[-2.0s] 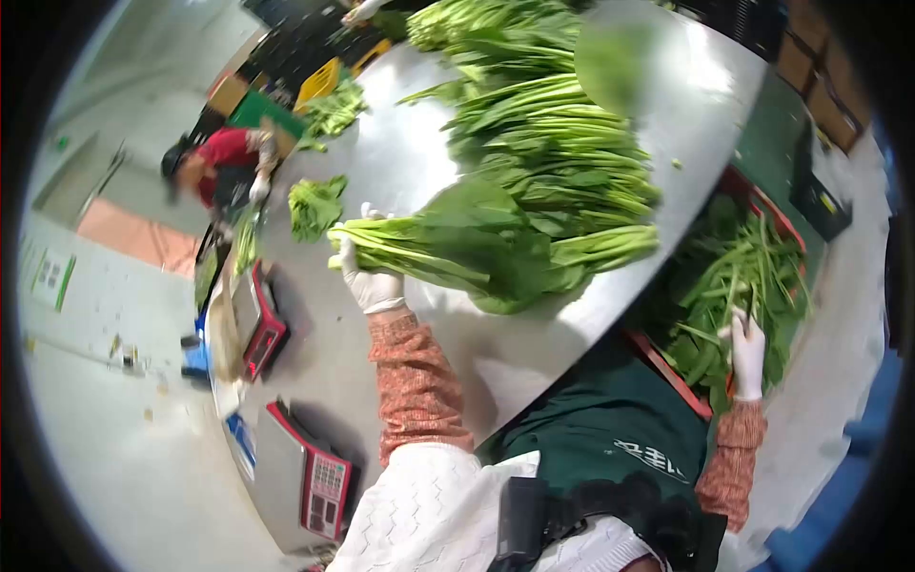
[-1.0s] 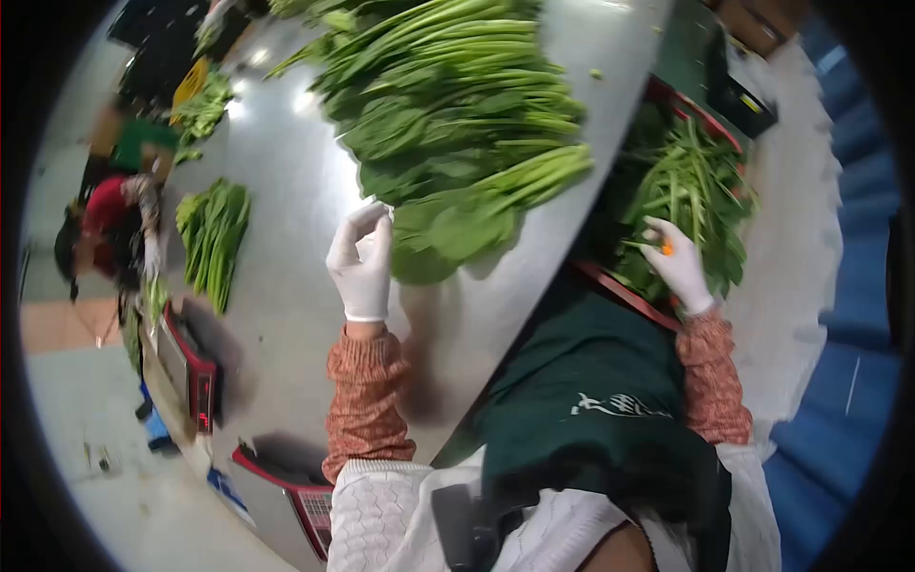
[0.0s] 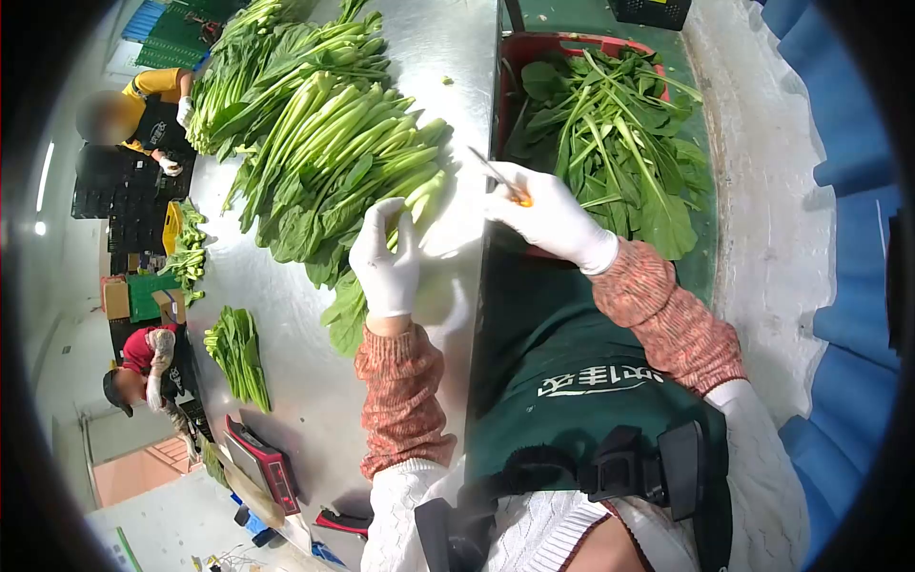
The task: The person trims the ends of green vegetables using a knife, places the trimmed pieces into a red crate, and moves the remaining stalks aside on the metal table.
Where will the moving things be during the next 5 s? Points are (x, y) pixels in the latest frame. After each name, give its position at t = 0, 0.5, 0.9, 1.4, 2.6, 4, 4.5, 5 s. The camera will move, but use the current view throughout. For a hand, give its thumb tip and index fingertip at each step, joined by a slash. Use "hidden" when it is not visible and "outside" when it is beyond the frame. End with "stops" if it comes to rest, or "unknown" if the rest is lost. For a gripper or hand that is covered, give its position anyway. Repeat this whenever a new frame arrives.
orange-handled knife: (508, 183) (576, 147) (627, 155) (604, 189) (638, 162) (322, 81) (381, 170) (383, 222)
bunch of leafy greens: (375, 265) (408, 236) (394, 242) (376, 260) (389, 230) (291, 376) (311, 325) (334, 321)
single long-stemmed leaf: hidden (458, 171) (528, 200) (550, 222) hidden hidden hidden hidden
left hand: (405, 215)/(399, 204) (490, 199)/(481, 172) (462, 186)/(454, 169) (432, 207)/(415, 194) (238, 260)/(244, 241) (270, 350)/(259, 351) (297, 304)/(282, 304) (321, 316)/(287, 291)
right hand: (485, 203)/(475, 186) (534, 165)/(526, 154) (615, 152)/(609, 149) (587, 190)/(582, 183) (622, 157)/(616, 157) (313, 106)/(314, 83) (370, 193)/(358, 173) (366, 251)/(354, 236)

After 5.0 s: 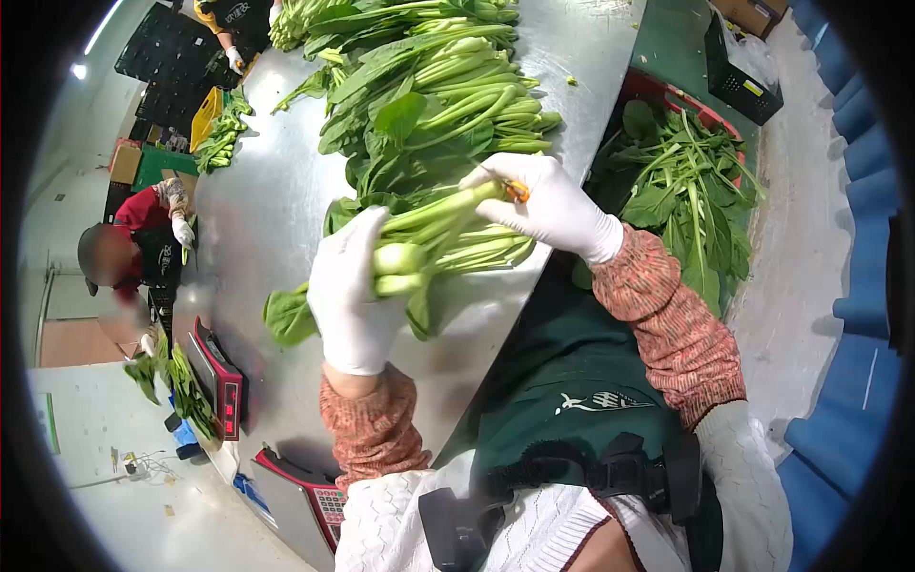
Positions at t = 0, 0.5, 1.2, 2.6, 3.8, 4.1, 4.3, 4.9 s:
orange-handled knife: (510, 187) (603, 191) (570, 197) (721, 180) (792, 142) (751, 158) (708, 245) (682, 225)
bunch of leafy greens: (386, 265) (473, 227) (296, 319) (498, 227) (668, 271) (530, 233) (398, 245) (252, 230)
left hand: (401, 256)/(383, 213) (521, 224)/(528, 176) (223, 340)/(201, 304) (570, 293)/(583, 250) (756, 202)/(751, 163) (433, 146)/(463, 105) (251, 240)/(267, 216) (217, 257)/(240, 251)
right hand: (481, 208)/(472, 186) (595, 186)/(593, 139) (555, 200)/(548, 188) (708, 169)/(711, 118) (752, 155)/(752, 168) (726, 119)/(695, 109) (710, 180)/(693, 173) (662, 204)/(652, 203)

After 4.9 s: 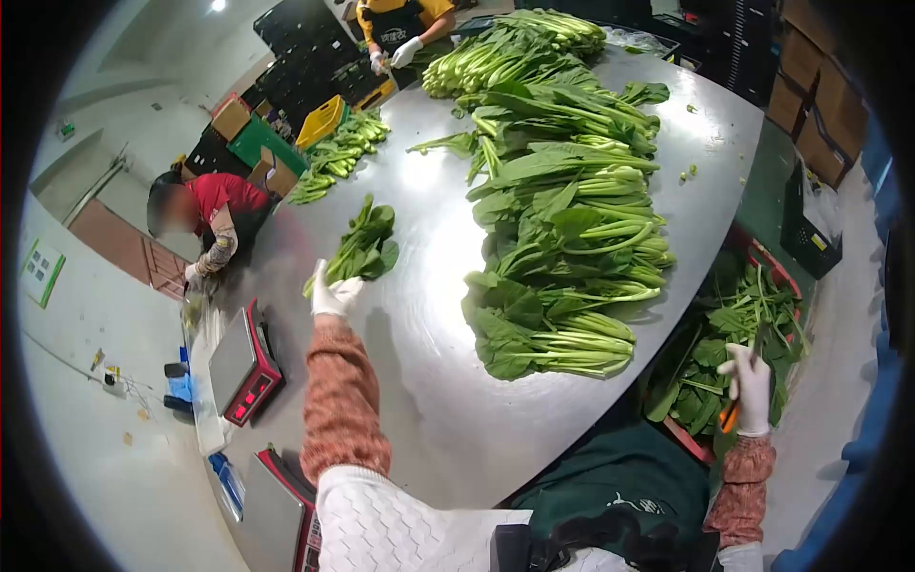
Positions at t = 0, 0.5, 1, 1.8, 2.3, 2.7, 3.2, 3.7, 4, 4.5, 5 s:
orange-handled knife: (749, 369) (705, 374) (721, 383) (728, 389) (663, 364) (698, 351) (733, 349) (665, 345) (672, 370) (768, 369) (742, 358)
bunch of leafy greens: (550, 350) (538, 343) (539, 350) (578, 319) (575, 343) (644, 340) (521, 320) (547, 366) (547, 353) (610, 365) (565, 342)
left hand: (321, 259)/(343, 265) (611, 341)/(612, 313) (601, 372)/(610, 350) (602, 335)/(618, 315) (582, 339)/(602, 315) (671, 342)/(683, 326) (499, 274)/(518, 243) (615, 385)/(625, 365) (615, 363)/(619, 347) (629, 289)/(634, 280) (515, 276)/(525, 265)
right hand: (739, 350)/(731, 348) (692, 373)/(688, 368) (709, 382)/(703, 377) (721, 384)/(713, 379) (657, 367)/(652, 345) (686, 355)/(687, 332) (724, 341)/(717, 337) (652, 345)/(657, 342) (668, 370)/(669, 365) (766, 349)/(757, 353) (734, 354)/(727, 346)

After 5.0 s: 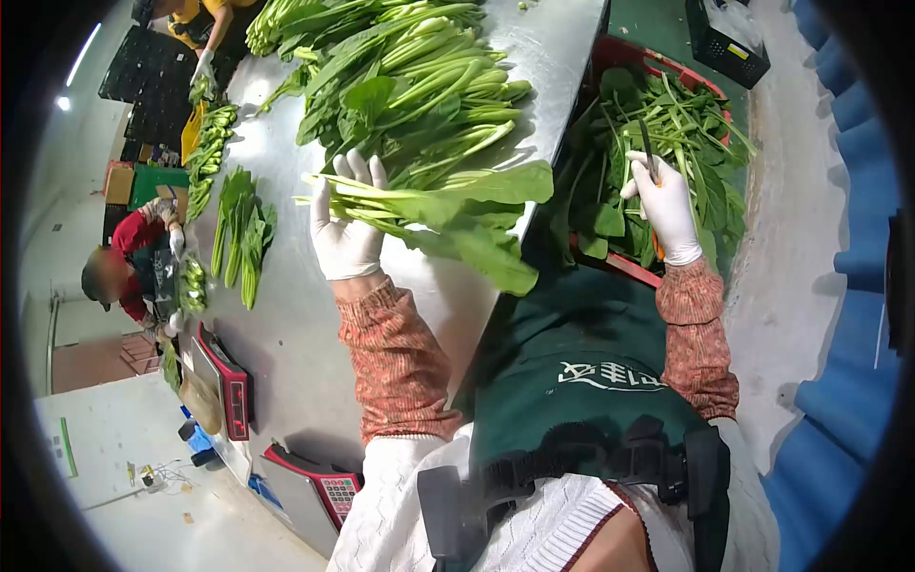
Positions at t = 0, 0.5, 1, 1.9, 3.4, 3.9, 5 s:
orange-handled knife: (650, 164) (481, 227) (645, 119) (538, 148) (692, 162) (552, 105) (546, 79)
bunch of leafy greens: (429, 217) (428, 214) (320, 255) (357, 226) (458, 77) (306, 272) (333, 186)
single long-stemmed leaf: (479, 187) (443, 217) (560, 126) hidden hidden hidden hidden
left hand: (317, 183)/(327, 167) (332, 200)/(389, 166) (223, 287)/(241, 256) (416, 227)/(409, 185) (303, 73)/(333, 42) (215, 285)/(211, 258) (419, 195)/(426, 135)
right hand: (636, 162)/(626, 156) (460, 232)/(461, 213) (613, 90)/(606, 88) (494, 145)/(510, 138) (678, 149)/(670, 143) (545, 110)/(545, 104) (511, 91)/(527, 113)

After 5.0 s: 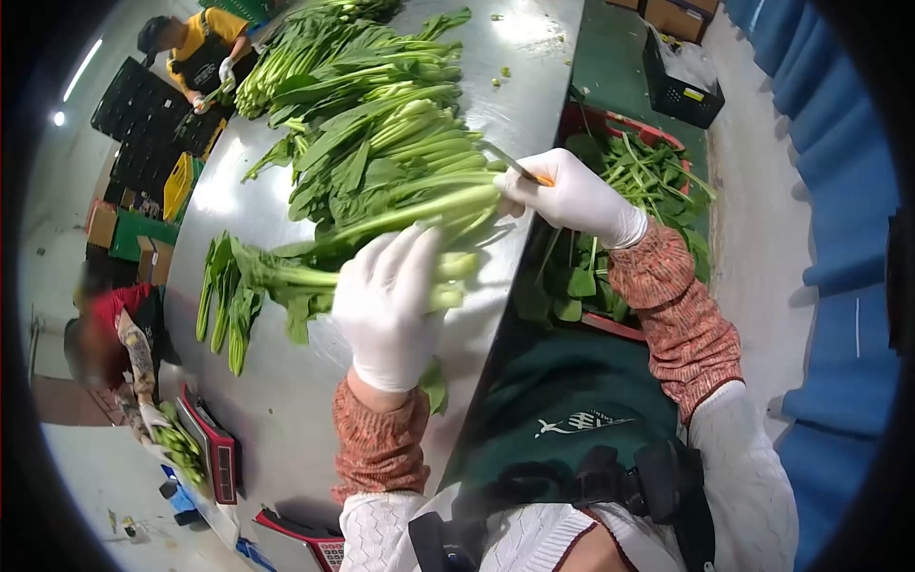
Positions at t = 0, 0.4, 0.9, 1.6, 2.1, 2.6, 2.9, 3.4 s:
orange-handled knife: (526, 172) (632, 208) (666, 238) (626, 263) (593, 260) (669, 258) (642, 281) (542, 276)
bunch of leafy greens: (350, 272) (507, 228) (396, 242) (251, 319) (249, 308) stops
bunch of leafy greens: hidden hidden hidden (415, 256) (415, 256) (418, 252) (446, 274) (478, 297)
single leaf with thin stem: (433, 380) (433, 380) (433, 380) (433, 380) (433, 357) (545, 280) (545, 280) hidden
left hand: (424, 280)/(434, 231) (540, 242)/(549, 197) (275, 212)/(286, 183) (215, 362)/(222, 353) (446, 333)/(427, 316) (493, 222)/(482, 177) (458, 280)/(458, 254) (512, 292)/(501, 271)
right hand: (497, 184)/(510, 201) (602, 207)/(601, 184) (655, 216)/(643, 220) (611, 247)/(605, 248) (582, 264)/(577, 261) (656, 253)/(646, 251) (630, 266)/(620, 265) (515, 271)/(512, 268)

